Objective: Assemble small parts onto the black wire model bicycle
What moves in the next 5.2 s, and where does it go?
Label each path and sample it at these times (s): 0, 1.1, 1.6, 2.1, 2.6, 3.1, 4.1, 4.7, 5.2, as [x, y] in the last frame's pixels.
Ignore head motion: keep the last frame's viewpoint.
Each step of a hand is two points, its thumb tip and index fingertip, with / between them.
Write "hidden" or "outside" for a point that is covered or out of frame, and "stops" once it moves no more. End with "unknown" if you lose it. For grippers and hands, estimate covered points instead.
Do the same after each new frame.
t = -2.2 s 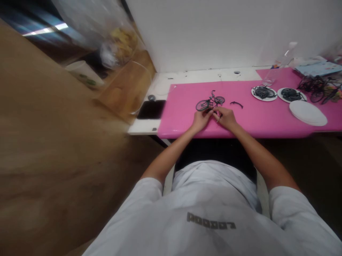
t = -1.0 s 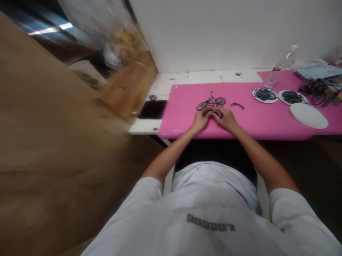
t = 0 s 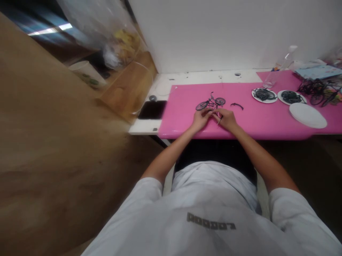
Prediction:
black wire model bicycle: [209, 105] [198, 104] [199, 104] [202, 104] [199, 103] [201, 104] [204, 103] stops
left hand: [213, 111]/[213, 109] [198, 103]/[198, 103] [200, 102]/[201, 103] [205, 104]/[205, 104] [201, 103]/[201, 103] [203, 105]/[203, 104] [206, 106]/[206, 105] [210, 106]/[210, 106] [210, 106]/[210, 106]
right hand: [212, 114]/[211, 113] [223, 106]/[222, 105] [217, 106]/[214, 106] [216, 106]/[213, 106] [218, 105]/[214, 104] [217, 105]/[215, 106] [217, 105]/[215, 105] [219, 108]/[217, 107] [219, 109]/[217, 108]

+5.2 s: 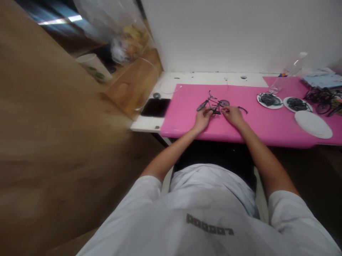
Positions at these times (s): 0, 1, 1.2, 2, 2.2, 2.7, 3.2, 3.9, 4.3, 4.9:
right hand: [223, 111]/[221, 111] [228, 105]/[223, 107] [220, 107]/[217, 110] [214, 111]/[213, 112] [214, 112]/[213, 112] [214, 112]/[214, 113] [224, 103]/[219, 103] [219, 109]/[217, 112] stops

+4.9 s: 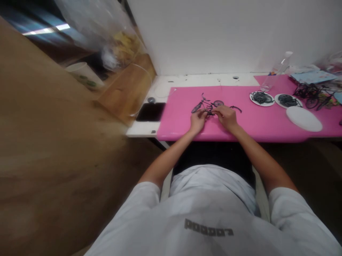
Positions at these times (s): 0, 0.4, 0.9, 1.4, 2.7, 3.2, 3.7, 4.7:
right hand: [213, 110]/[211, 113] [213, 110]/[212, 113] [213, 111]/[210, 112] [215, 112]/[210, 112] [212, 114]/[214, 118] [210, 116]/[212, 116] [209, 109]/[207, 119] [207, 116]/[209, 120]

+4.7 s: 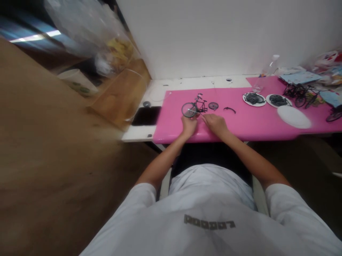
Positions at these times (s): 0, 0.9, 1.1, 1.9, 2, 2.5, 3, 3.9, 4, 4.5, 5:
black wire model bicycle: [194, 108] [195, 109] [195, 110] [199, 108] stops
left hand: [197, 112]/[199, 111] [198, 114]/[200, 111] [200, 115]/[199, 113] [203, 115]/[202, 110] [203, 114]/[202, 111] [204, 116]/[203, 112] [204, 115]/[203, 112] [204, 117]/[204, 111] stops
right hand: [202, 116]/[204, 121] [203, 117]/[203, 120] [202, 113]/[202, 122] [203, 120]/[203, 113] [203, 120]/[203, 112] [205, 118]/[202, 114] [208, 117]/[203, 112] [207, 116]/[204, 112] [207, 116]/[204, 112] [207, 116]/[204, 112] [206, 116]/[205, 116]

